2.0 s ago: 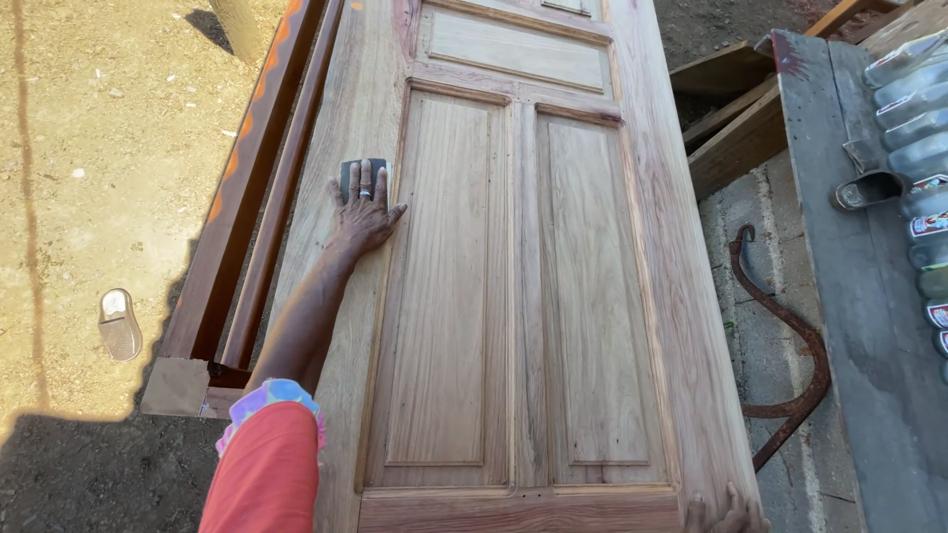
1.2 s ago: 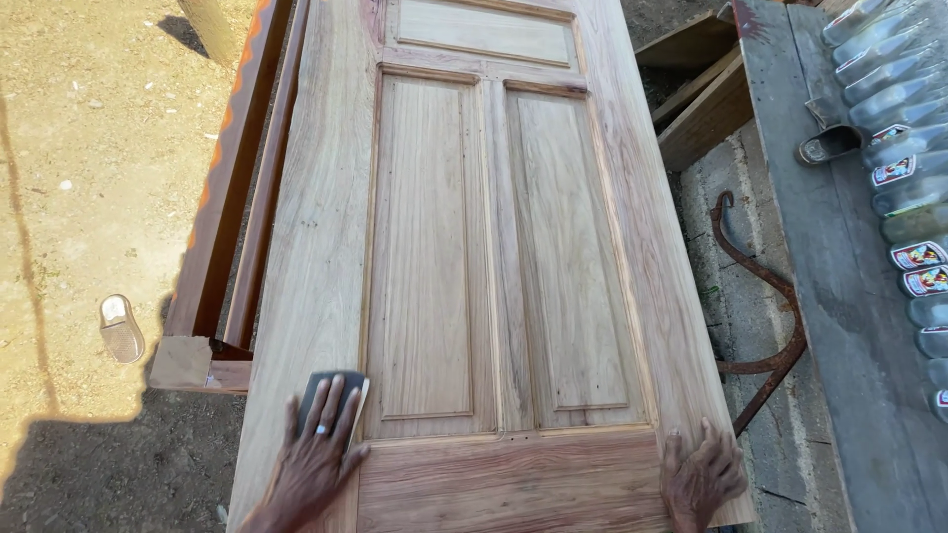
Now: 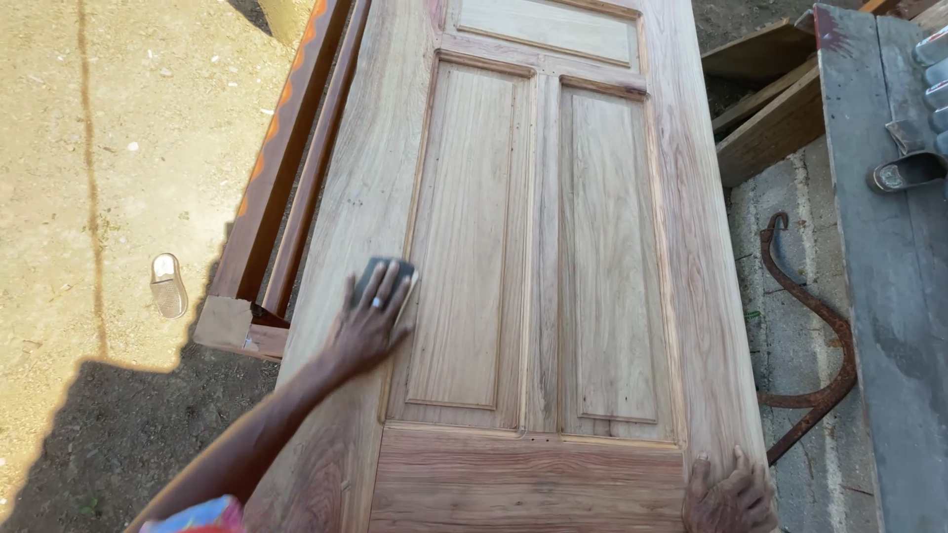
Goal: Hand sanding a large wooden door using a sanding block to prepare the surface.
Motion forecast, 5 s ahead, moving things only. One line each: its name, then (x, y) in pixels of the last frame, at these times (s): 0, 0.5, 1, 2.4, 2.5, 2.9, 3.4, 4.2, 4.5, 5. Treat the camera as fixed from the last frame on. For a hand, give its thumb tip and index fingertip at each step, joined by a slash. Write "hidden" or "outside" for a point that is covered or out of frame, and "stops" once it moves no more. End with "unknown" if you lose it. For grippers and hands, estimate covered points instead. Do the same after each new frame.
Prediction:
dark sanding block with sandpaper: (387, 284) (377, 327) (396, 191) (345, 300) (335, 278) (316, 278) (329, 506) (209, 460) (275, 506) (357, 480)
left hand: (412, 328)/(405, 281) (410, 367)/(400, 318) (427, 220)/(414, 183) (373, 340)/(356, 288) (366, 308)/(345, 262) (354, 304)/(324, 264) outside/(344, 482) (260, 466)/(213, 426) (337, 523)/(280, 477) (400, 498)/(369, 454)
right hand: (699, 460)/(735, 459) (696, 470)/(733, 473) (697, 471)/(732, 468) (734, 471)/(771, 452) (796, 509)/(824, 503) (667, 444)/(724, 426) outside (677, 487)/(717, 466) (681, 489)/(722, 467) (686, 481)/(724, 458)

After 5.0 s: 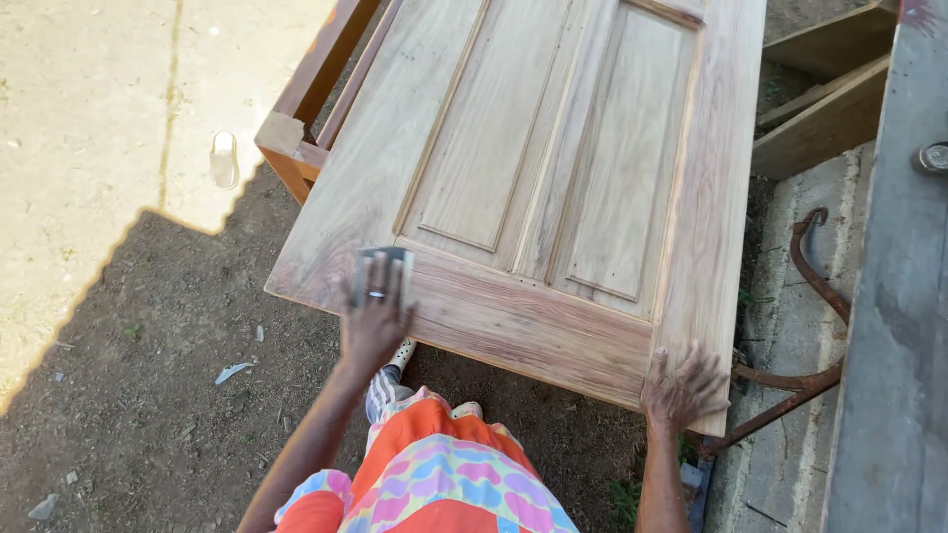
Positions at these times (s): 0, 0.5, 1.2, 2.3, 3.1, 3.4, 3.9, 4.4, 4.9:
dark sanding block with sandpaper: (382, 277) (326, 298) (605, 337) (598, 337) (638, 186) (632, 265) (608, 342) (602, 219) (557, 332)
left hand: (414, 300)/(394, 260) (374, 314)/(327, 278) (623, 377)/(624, 333) (613, 386)/(610, 332) (668, 218)/(654, 176) (659, 310)/(652, 260) (651, 374)/(626, 329) (646, 242)/(614, 205) (603, 348)/(565, 313)
right hand: (660, 350)/(698, 341) (623, 340)/(664, 330) (659, 350)/(676, 327) (683, 349)/(689, 332) (715, 379)/(679, 376) (708, 375)/(676, 372) (719, 387)/(691, 395) (752, 379)/(720, 378) (746, 385)/(720, 389)

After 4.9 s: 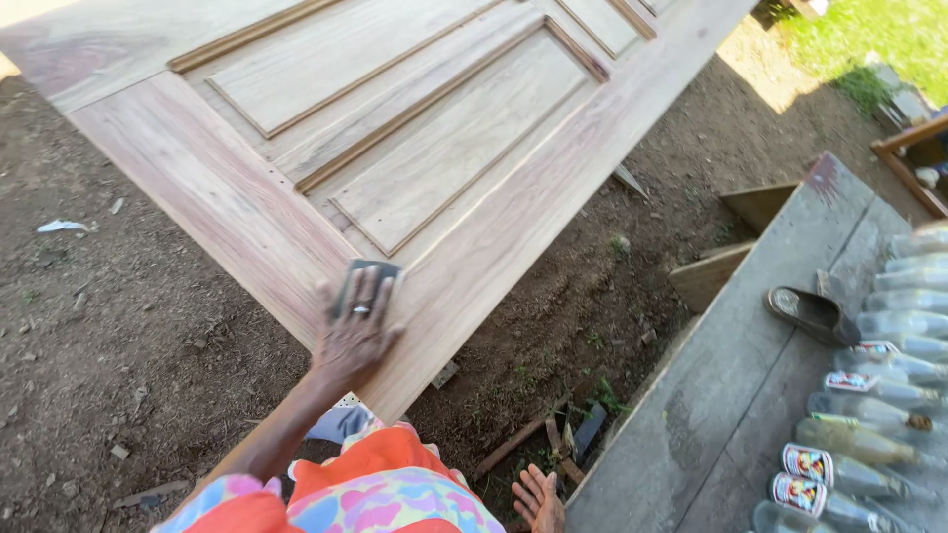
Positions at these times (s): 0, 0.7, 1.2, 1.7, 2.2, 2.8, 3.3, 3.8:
dark sanding block with sandpaper: (367, 289) (400, 180) (482, 102) (523, 61) (346, 154) (528, 55) (413, 121) (472, 96)
left hand: (404, 328)/(386, 277) (438, 205)/(414, 168) (510, 129)/(495, 94) (548, 87)/(537, 55) (398, 156)/(343, 135) (563, 83)/(533, 47) (455, 129)/(408, 105) (513, 96)/(472, 76)
right hand: (552, 466)/(534, 464) (558, 446)/(537, 448) (598, 325)/(578, 334) (603, 231)/(584, 245) (650, 115)/(668, 115) (628, 100)/(651, 91) (628, 96)/(650, 83) (633, 89)/(656, 76)

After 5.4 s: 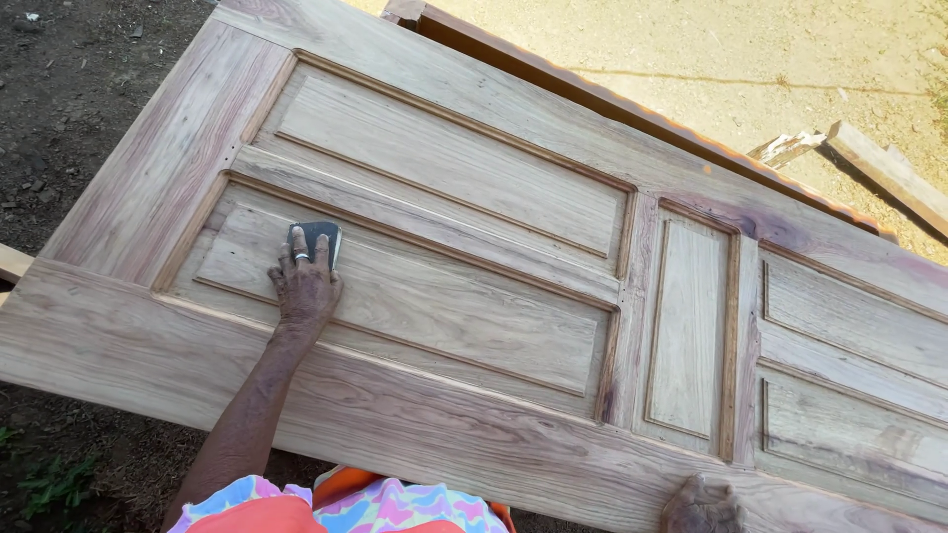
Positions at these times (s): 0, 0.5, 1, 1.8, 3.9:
dark sanding block with sandpaper: (314, 246) (257, 175) (290, 168) (608, 280) (394, 150)
left hand: (337, 276)/(323, 235) (287, 196)/(229, 156) (337, 184)/(296, 146) (626, 322)/(624, 275) (425, 166)/(404, 130)

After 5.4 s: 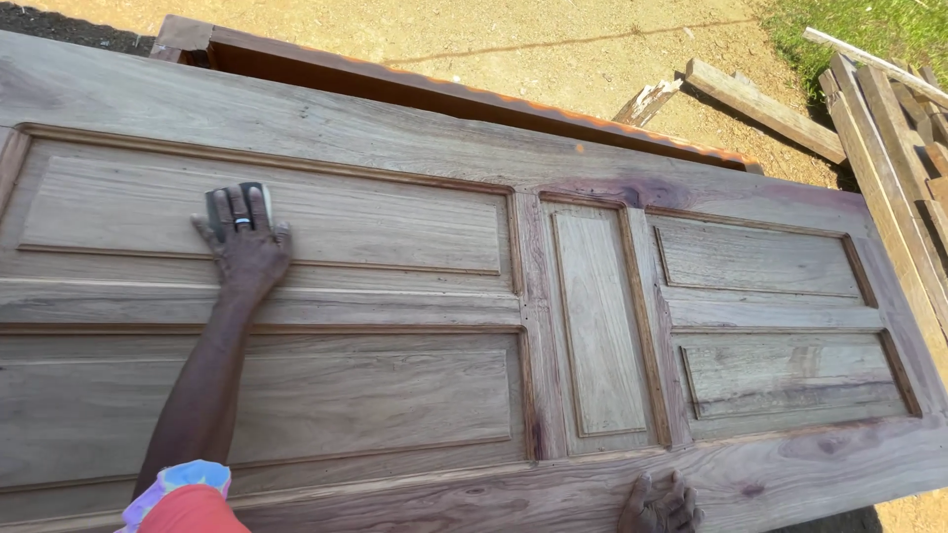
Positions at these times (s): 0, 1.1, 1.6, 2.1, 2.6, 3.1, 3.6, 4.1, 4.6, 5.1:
dark sanding block with sandpaper: (240, 210) (384, 216) (103, 200) (378, 212) (479, 223) (472, 254) (405, 248) (344, 232) (476, 251) (369, 234)
left hand: (285, 223)/(250, 186) (415, 237)/(398, 199) (179, 207)/(127, 177) (422, 237)/(392, 198) (507, 250)/(496, 212) (479, 286)/(494, 260) (397, 281)/(426, 269) (337, 264)/(364, 243) (470, 276)/(494, 264) (362, 266)/(393, 246)

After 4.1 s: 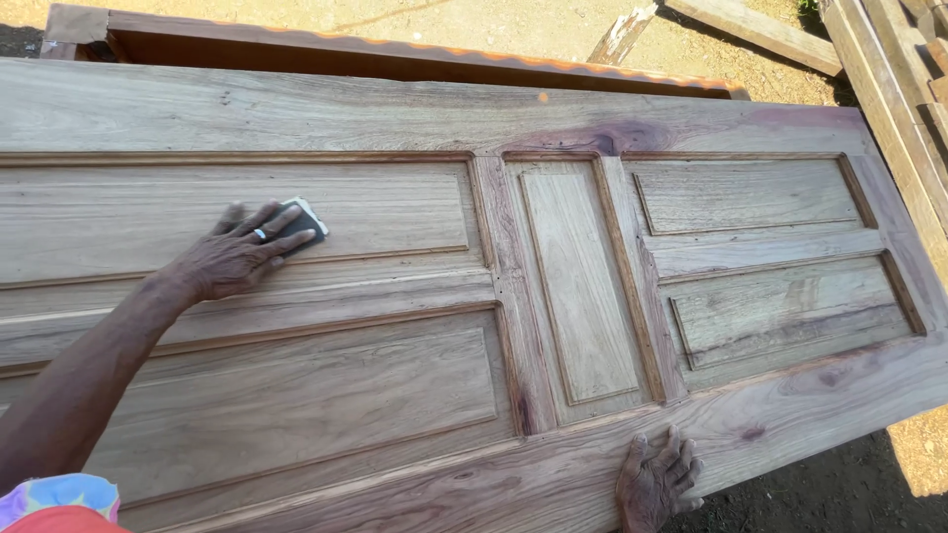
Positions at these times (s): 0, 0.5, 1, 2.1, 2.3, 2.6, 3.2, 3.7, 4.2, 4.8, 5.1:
dark sanding block with sandpaper: (290, 228) (439, 227) (318, 225) (228, 211) (285, 194) (449, 201) (424, 216) (142, 394) (87, 414) (340, 375) (474, 354)
left hand: (289, 264)/(315, 236) (437, 255)/(462, 238) (317, 262)/(347, 235) (277, 231)/(253, 195) (350, 216)/(306, 175) (489, 238)/(472, 193) (413, 231)/(426, 205) (175, 414)/(147, 380) (131, 415)/(78, 379) (378, 382)/(336, 345) (503, 374)/(487, 330)
right hand: (635, 436)/(676, 429) (635, 435)/(675, 428) (635, 434)/(675, 427) (646, 416)/(685, 410) (650, 415)/(688, 409) (644, 416)/(682, 412) (652, 418)/(686, 413) (644, 411)/(683, 408) (644, 414)/(683, 407) (648, 423)/(685, 418) (650, 430)/(685, 425)

